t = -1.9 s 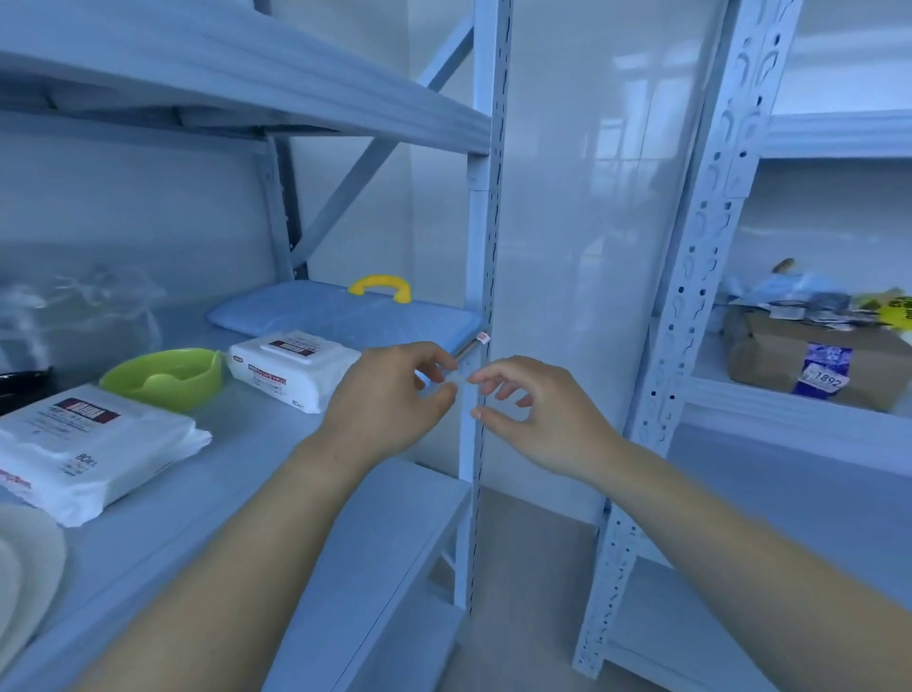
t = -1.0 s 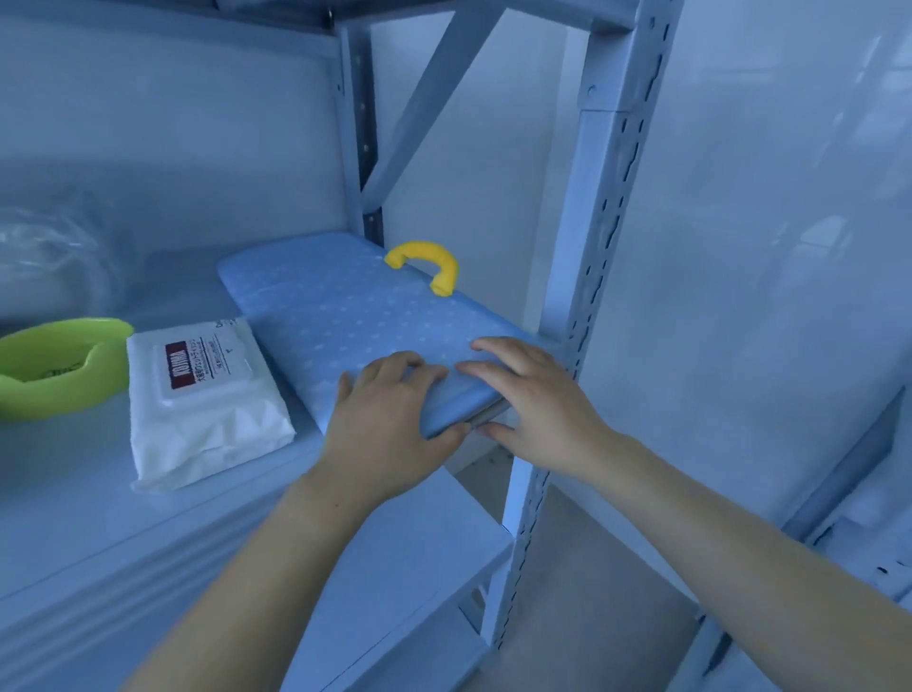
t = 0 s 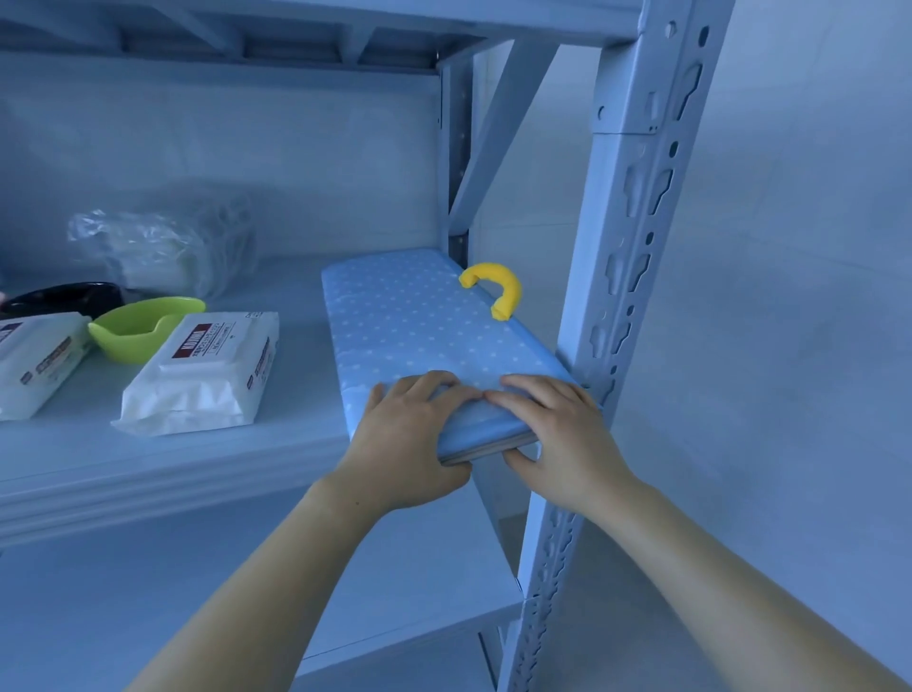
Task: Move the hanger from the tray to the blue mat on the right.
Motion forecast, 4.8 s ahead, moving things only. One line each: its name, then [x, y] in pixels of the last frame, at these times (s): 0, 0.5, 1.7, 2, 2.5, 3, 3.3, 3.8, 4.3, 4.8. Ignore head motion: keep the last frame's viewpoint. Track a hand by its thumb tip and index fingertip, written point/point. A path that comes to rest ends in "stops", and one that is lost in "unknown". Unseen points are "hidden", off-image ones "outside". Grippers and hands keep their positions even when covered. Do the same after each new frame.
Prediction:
blue dotted folded mat with yellow handle: [428, 331] [414, 352] stops
left hand: [472, 465]/[481, 391] [434, 432]/[431, 404] outside outside outside outside outside outside outside outside
right hand: [507, 451]/[489, 397] [446, 453]/[426, 396] outside outside outside outside outside outside outside outside

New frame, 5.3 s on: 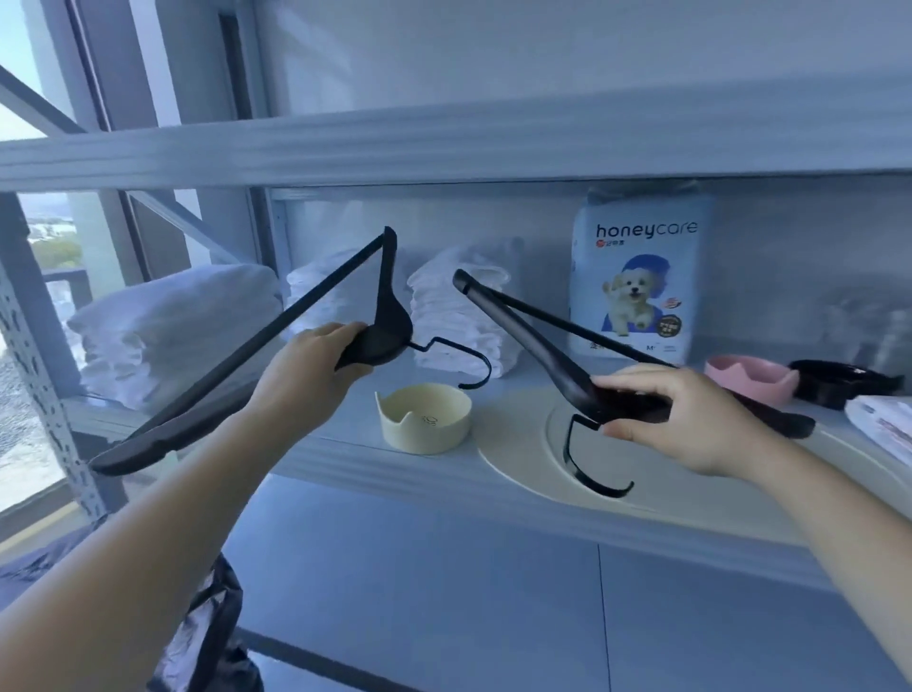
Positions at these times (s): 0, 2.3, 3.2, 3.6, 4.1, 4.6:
black clothes hanger: [606, 390] outside outside outside outside outside
black clothes hanger: [328, 350] outside outside outside outside outside
left hand: [368, 358]/[371, 328] outside outside outside outside outside
right hand: [596, 431]/[581, 384] outside outside outside outside unknown

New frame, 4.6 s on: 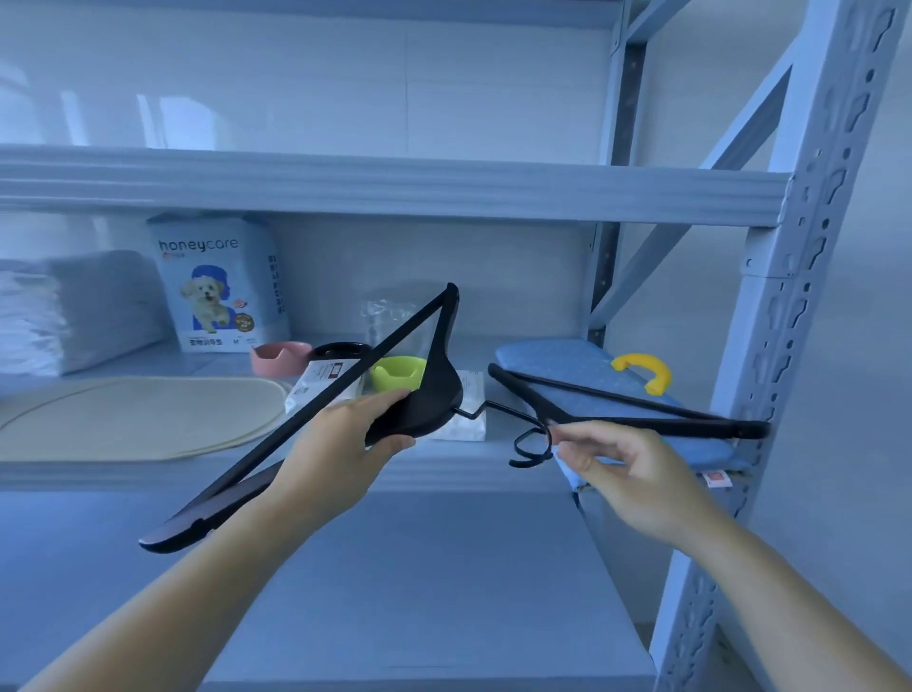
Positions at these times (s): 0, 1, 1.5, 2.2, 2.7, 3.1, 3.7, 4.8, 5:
black clothes hanger: [584, 418] [579, 424] [579, 424] [579, 424] [579, 424] [579, 424] [579, 424] [595, 430] [600, 429]
black clothes hanger: [378, 414] [207, 587] [254, 616] [348, 477] [526, 397] [580, 362] [576, 403] [592, 419] [596, 419]
left hand: [412, 427]/[413, 378] [247, 557]/[224, 508] [277, 536]/[249, 525] [235, 523]/[231, 421] [424, 426]/[449, 347] [523, 379]/[535, 328] [513, 382]/[533, 376] [601, 432]/[599, 413] [601, 436]/[598, 414]
right hand: [563, 449]/[543, 434] outside/[285, 688] outside [487, 622]/[448, 597] [673, 481]/[648, 441] [684, 419]/[669, 394] [662, 422]/[646, 401] [657, 435]/[653, 415] [657, 438]/[653, 423]

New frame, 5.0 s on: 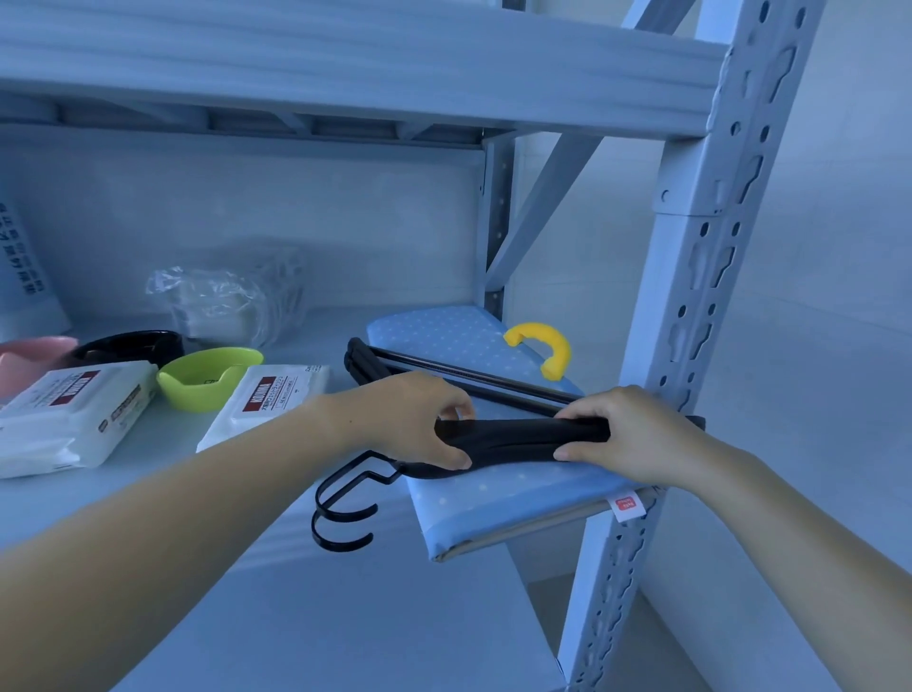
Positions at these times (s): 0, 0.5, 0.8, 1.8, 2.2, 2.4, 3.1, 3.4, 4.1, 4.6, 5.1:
blue dotted folded mat with yellow handle: [487, 411] [487, 411] [487, 411] [487, 411] [487, 411] [487, 411] [495, 427] [488, 407] [474, 373] [472, 370] [464, 356]
black clothes hanger: [470, 455] [461, 442] [446, 398] [446, 357] [451, 361] [455, 363] [454, 367] [450, 352] [439, 330] [438, 328] [435, 317]
black clothes hanger: [470, 432] [464, 424] [454, 382] [458, 348] [458, 351] [461, 353] [456, 354] [453, 341] [443, 322] [442, 320] [438, 310]
left hand: [474, 461]/[474, 422] [464, 457]/[474, 417] [451, 416]/[472, 379] [483, 408]/[507, 386] [495, 410]/[508, 385] [497, 411]/[511, 383] [491, 417]/[486, 361] [485, 402]/[477, 348] [465, 367]/[464, 328] [459, 361]/[461, 323] [452, 350]/[455, 315]
right hand: [551, 454]/[547, 428] [554, 455]/[561, 438] [534, 424]/[551, 418] [505, 411]/[517, 371] [512, 431]/[518, 390] [514, 429]/[520, 390] [516, 421]/[520, 386] [504, 402]/[508, 371] [486, 371]/[488, 346] [483, 366]/[488, 341] [477, 353]/[481, 330]

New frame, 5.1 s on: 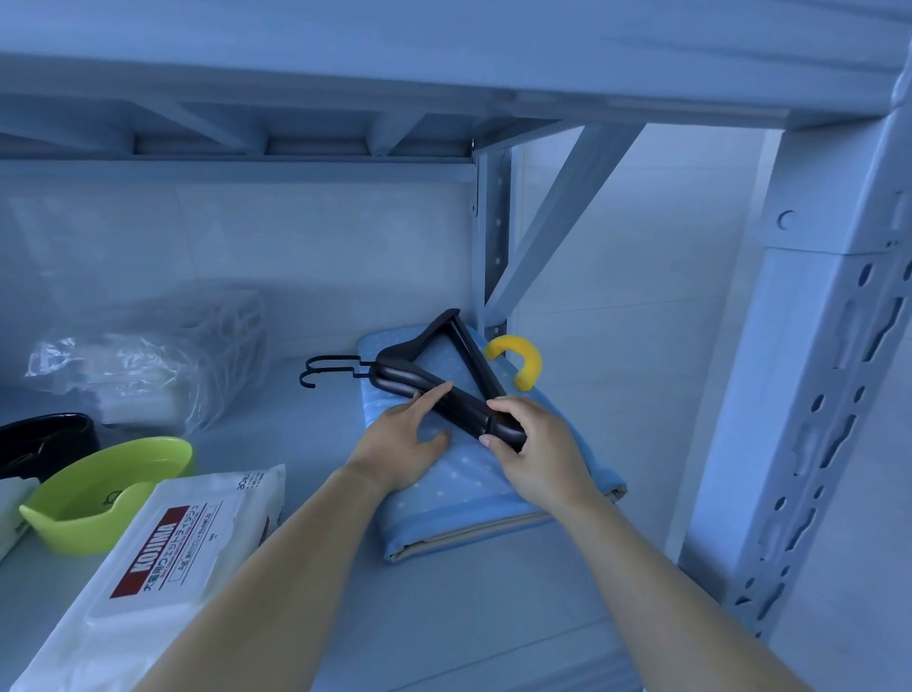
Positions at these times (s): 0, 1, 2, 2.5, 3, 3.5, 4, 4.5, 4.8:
blue dotted folded mat with yellow handle: [465, 445] [467, 462] [482, 515] [462, 535] [462, 535] [462, 535] [454, 515] [451, 449] [460, 449]
black clothes hanger: [422, 391] [426, 401] [449, 454] [448, 450] [472, 475] [472, 472] [469, 486] [473, 465] [478, 474]
black clothes hanger: [428, 375] [432, 386] [454, 430] [455, 427] [482, 451] [486, 447] [480, 460] [482, 441] [486, 449]
left hand: [449, 427]/[450, 378] [452, 444]/[455, 388] [508, 568]/[500, 509] [456, 497]/[472, 429] [524, 520]/[540, 499] [534, 515]/[544, 497] [547, 612]/[528, 469] [519, 561]/[497, 435] [521, 553]/[507, 438]
right hand: [483, 434]/[486, 400] [488, 455]/[491, 419] [504, 497]/[523, 460] [524, 514]/[566, 519] [577, 580]/[613, 579] [612, 578]/[631, 589] [584, 556]/[643, 577] [573, 534]/[617, 540] [575, 554]/[638, 573]

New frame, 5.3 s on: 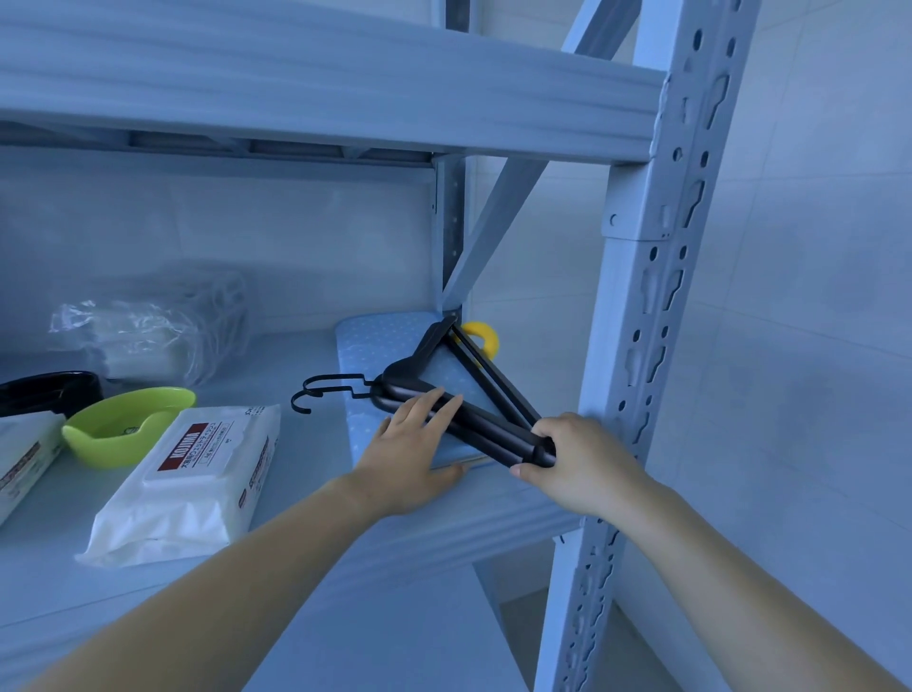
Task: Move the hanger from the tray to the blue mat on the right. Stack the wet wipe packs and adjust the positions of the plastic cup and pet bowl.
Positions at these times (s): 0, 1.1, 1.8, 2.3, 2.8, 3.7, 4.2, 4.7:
black clothes hanger: [435, 408] [460, 426] stops
black clothes hanger: [440, 392] [465, 402] stops
white wet wipe pack: [192, 475] [192, 475] [192, 475] [206, 471] [222, 448] [218, 450] [204, 454] [199, 450]
left hand: [466, 460]/[459, 388] [204, 689]/[242, 535] outside/[106, 559] [173, 526]/[192, 456] [198, 507]/[215, 429] [167, 502]/[207, 429] [138, 511]/[183, 448] [28, 512]/[72, 444]
right hand: [509, 462]/[548, 461] [325, 593]/[360, 538] [176, 648]/[232, 562] [183, 528]/[215, 459] [195, 515]/[224, 419] [203, 499]/[214, 437] [195, 505]/[194, 454] [143, 485]/[156, 444]

